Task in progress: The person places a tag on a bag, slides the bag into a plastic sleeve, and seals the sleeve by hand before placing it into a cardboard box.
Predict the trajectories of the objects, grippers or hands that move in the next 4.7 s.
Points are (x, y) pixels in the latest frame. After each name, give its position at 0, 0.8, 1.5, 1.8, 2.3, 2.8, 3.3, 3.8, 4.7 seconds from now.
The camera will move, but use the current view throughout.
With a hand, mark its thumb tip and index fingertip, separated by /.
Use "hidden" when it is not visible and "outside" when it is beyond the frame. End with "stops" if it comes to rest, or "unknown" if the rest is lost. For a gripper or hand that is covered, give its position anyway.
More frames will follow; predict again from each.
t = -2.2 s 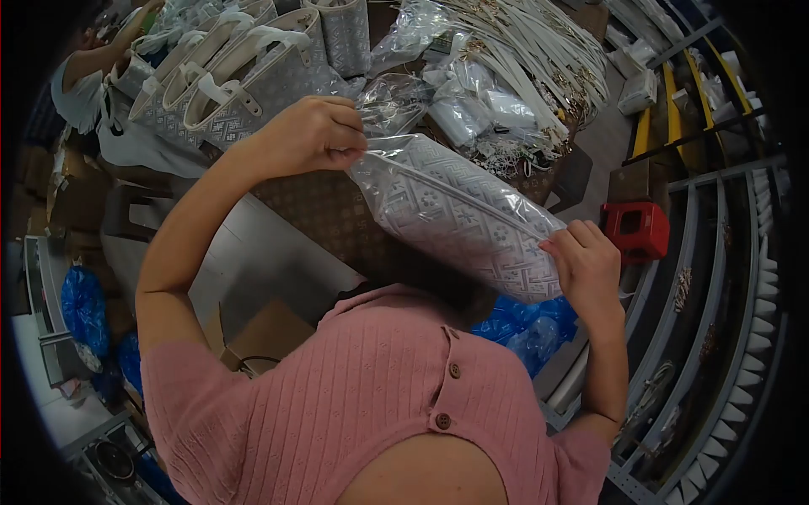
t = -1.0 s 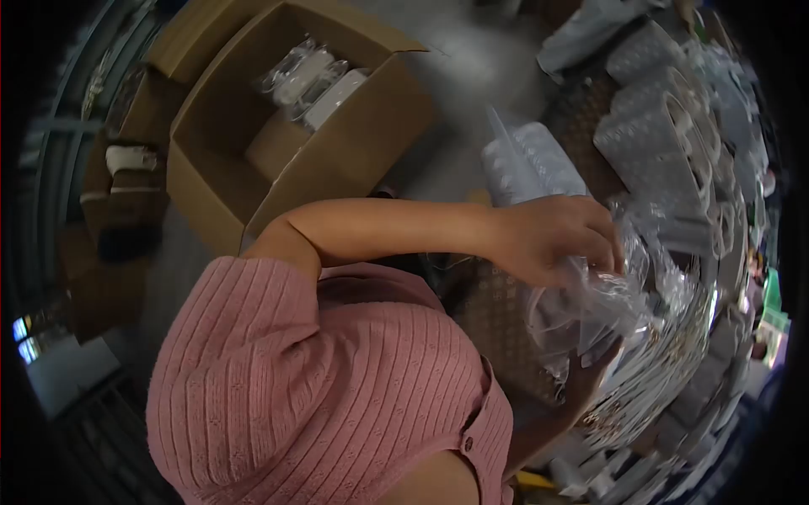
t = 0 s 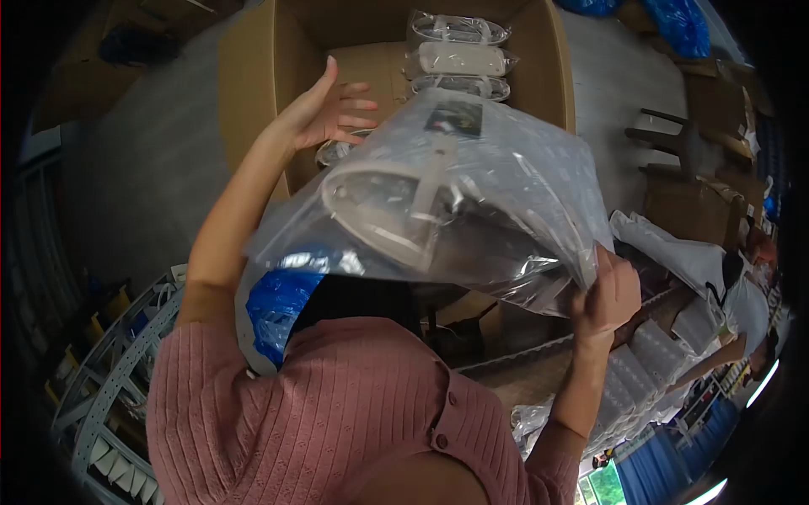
white tote bag in clear plastic: (455, 196) (357, 55) (366, 104) (360, 103) (367, 120) (359, 119) (394, 125) hidden hidden
clear plastic sleeve: (522, 431) (522, 431) (522, 431) (522, 431) (522, 431) (522, 431) (522, 431) (527, 383) (514, 398)
left hand: (332, 66)/(375, 100) (311, 50)/(294, 36) (334, 139)/(332, 111) (339, 124)/(330, 103) (378, 121)/(385, 104) (362, 127)/(355, 103) (414, 147)/(413, 131) (539, 400)/(541, 389) (522, 440)/(527, 444)
right hand: (590, 277)/(598, 243) (408, 100)/(404, 77) (390, 100)/(400, 94) (371, 132)/(377, 128) (401, 152)/(399, 150) (425, 141)/(424, 140) (553, 372)/(562, 373) (510, 419)/(513, 419) (511, 456)/(503, 447)

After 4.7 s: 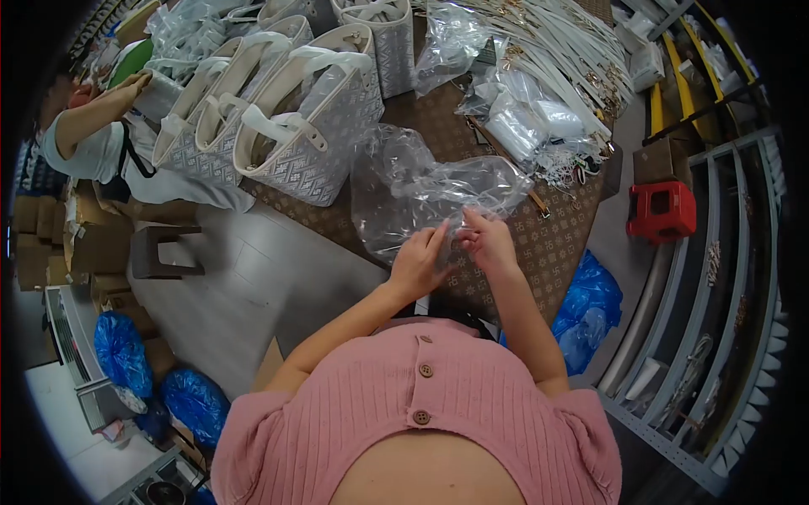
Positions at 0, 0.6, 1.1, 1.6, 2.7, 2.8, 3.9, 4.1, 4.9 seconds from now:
white patterned tote bag: (313, 124) (308, 131) (533, 228) (512, 296) (449, 281) (438, 277) (411, 241) (414, 234) (388, 234)
clear plastic sleeve: (427, 196) (380, 213) (397, 203) (477, 174) (389, 164) (387, 158) (319, 139) (318, 140) (345, 143)
left hand: (441, 248)/(439, 226) (431, 267)/(436, 256) (419, 232)/(422, 226) (465, 190)/(465, 181) (352, 223)/(351, 215) (347, 218)/(348, 213) (306, 217)/(306, 212) (314, 233)/(314, 232) (307, 230)/(305, 226)
right hand: (474, 207)/(478, 209) (315, 110)/(320, 118) (581, 285)/(576, 261) (576, 316)/(569, 301) (510, 263)/(493, 256) (501, 260)/(485, 252) (438, 247)/(428, 238) (441, 245)/(431, 236) (438, 189)/(434, 174)

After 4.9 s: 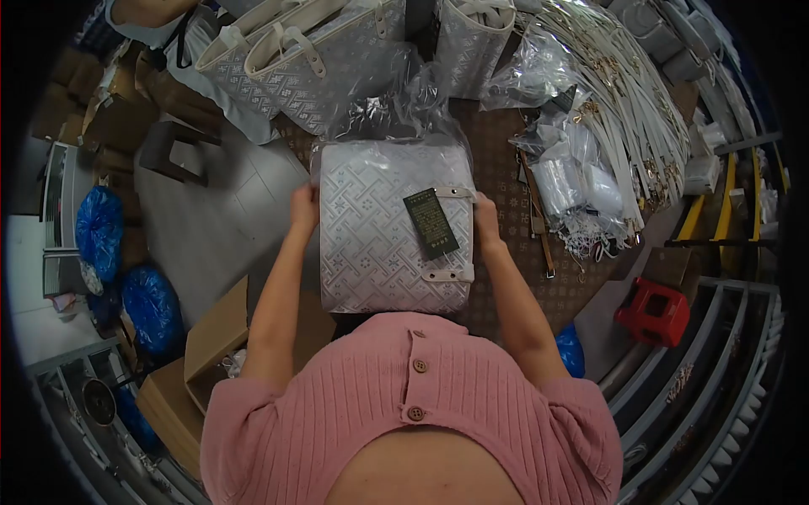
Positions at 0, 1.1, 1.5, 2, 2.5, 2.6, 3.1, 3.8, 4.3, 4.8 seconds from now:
white patterned tote bag: (394, 227) (401, 223) (417, 208) (458, 246) (460, 264) (474, 272) (481, 256) (547, 296) (567, 341) (542, 330)
clear plastic sleeve: (392, 126) (407, 205) (423, 209) (458, 243) (461, 261) (475, 269) (490, 253) (545, 294) (568, 339) (545, 325)
left hand: (318, 193)/(318, 188) (311, 288)/(316, 285) (276, 200)/(281, 204) (296, 134)/(282, 144) (246, 188)/(255, 186) (250, 188)/(257, 186) (263, 190)/(270, 186) (601, 332)/(627, 315) (600, 333)/(607, 328) (562, 316)/(580, 314)
right hand: (462, 207)/(464, 191) (480, 306)/(476, 291) (548, 249)/(549, 246) (621, 249)/(621, 255) (640, 263)/(639, 264) (635, 269)/(634, 270) (615, 275)/(621, 264) (613, 320)/(621, 321) (609, 339)/(618, 337) (606, 347)/(615, 347)

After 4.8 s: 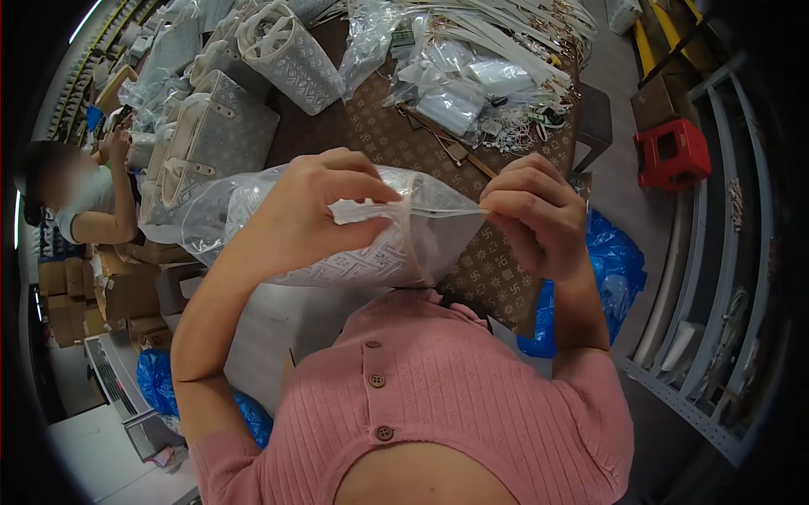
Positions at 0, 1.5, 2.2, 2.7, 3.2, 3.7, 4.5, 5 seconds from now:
white patterned tote bag: (341, 246) (315, 253) (321, 257) (345, 260) (350, 256) (349, 260) (330, 276) (350, 259)
clear plastic sleeve: (341, 240) (309, 250) (319, 254) (342, 256) (348, 253) (348, 258) (325, 276) (347, 259)
left hand: (384, 219)/(398, 202) (293, 252)/(293, 238) (259, 268)/(251, 250) (293, 250)/(291, 243) (300, 243)/(298, 232) (284, 255)/(285, 245) (273, 318)/(267, 302) (268, 299)/(264, 282)
right hand: (485, 212)/(491, 204) (445, 246)/(455, 236) (515, 238)/(514, 211) (523, 244)/(526, 218) (529, 241)/(530, 216) (536, 245)/(543, 222) (319, 245)/(319, 235) (358, 217)/(356, 208)

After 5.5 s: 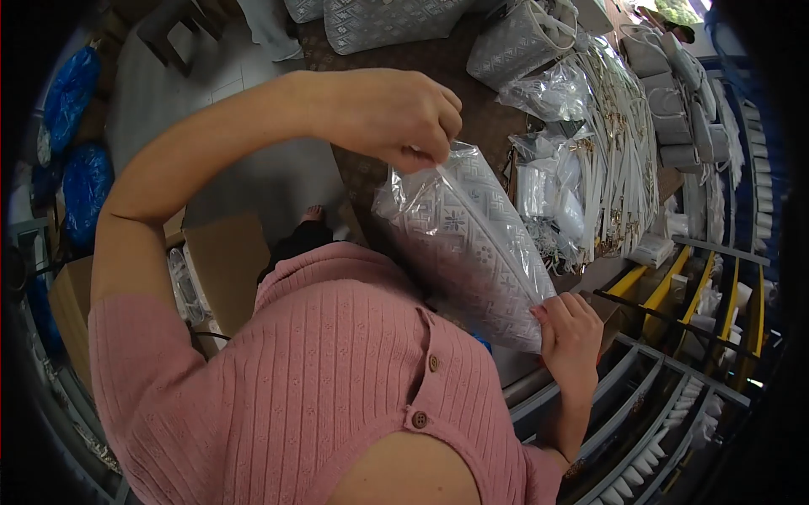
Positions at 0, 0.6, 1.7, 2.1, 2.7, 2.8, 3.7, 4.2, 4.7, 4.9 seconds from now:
white patterned tote bag: (465, 246) (463, 278) (116, 380) (160, 364) (221, 335) (224, 337) (223, 350) (192, 337) hidden hidden
clear plastic sleeve: (465, 242) (463, 270) (117, 380) (159, 361) (221, 335) (224, 337) (223, 350) (192, 337) hidden hidden
left hand: (423, 169)/(427, 158) (374, 127)/(383, 116) (167, 344)/(141, 345) (162, 391)/(152, 384) (223, 351)/(223, 350) (225, 353)/(224, 352) (225, 349)/(212, 352) (219, 304)/(214, 304) (293, 127)/(299, 120) (403, 109)/(410, 104)
right hand: (536, 311)/(549, 314) (581, 307)/(592, 319) (89, 311)/(96, 304) (142, 319)/(145, 319) (213, 287)/(212, 287) (213, 287)/(212, 286) (217, 294)/(211, 291) (264, 176)/(264, 167) (522, 105)/(553, 103) (532, 117)/(541, 116)

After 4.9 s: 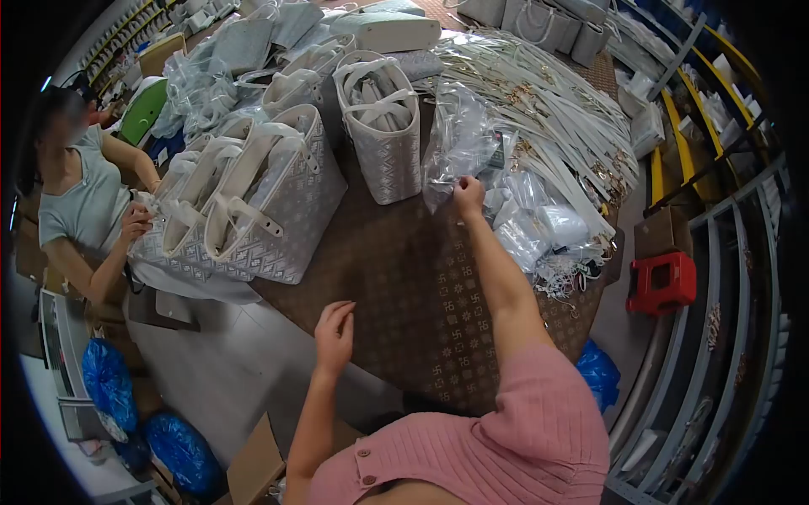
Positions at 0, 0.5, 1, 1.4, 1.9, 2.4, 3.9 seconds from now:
clear plastic sleeve: (458, 145) (460, 316) (454, 379) (468, 341) (471, 336) (458, 330) (395, 328)
white patterned tote bag: (278, 199) (278, 199) (278, 199) (278, 199) (278, 199) (278, 199) (321, 201)
left hand: (348, 316)/(350, 306) (411, 354)/(419, 337) (387, 390)/(402, 389) (436, 408)/(449, 373) (388, 348)/(397, 340) (412, 395)/(425, 382) (398, 388)/(404, 373)
right hand: (456, 185)/(462, 175) (432, 408)/(423, 404) (516, 325)/(502, 309) (499, 378)/(505, 375) (533, 365)/(531, 362) (519, 351)/(520, 341) (320, 190)/(332, 192)

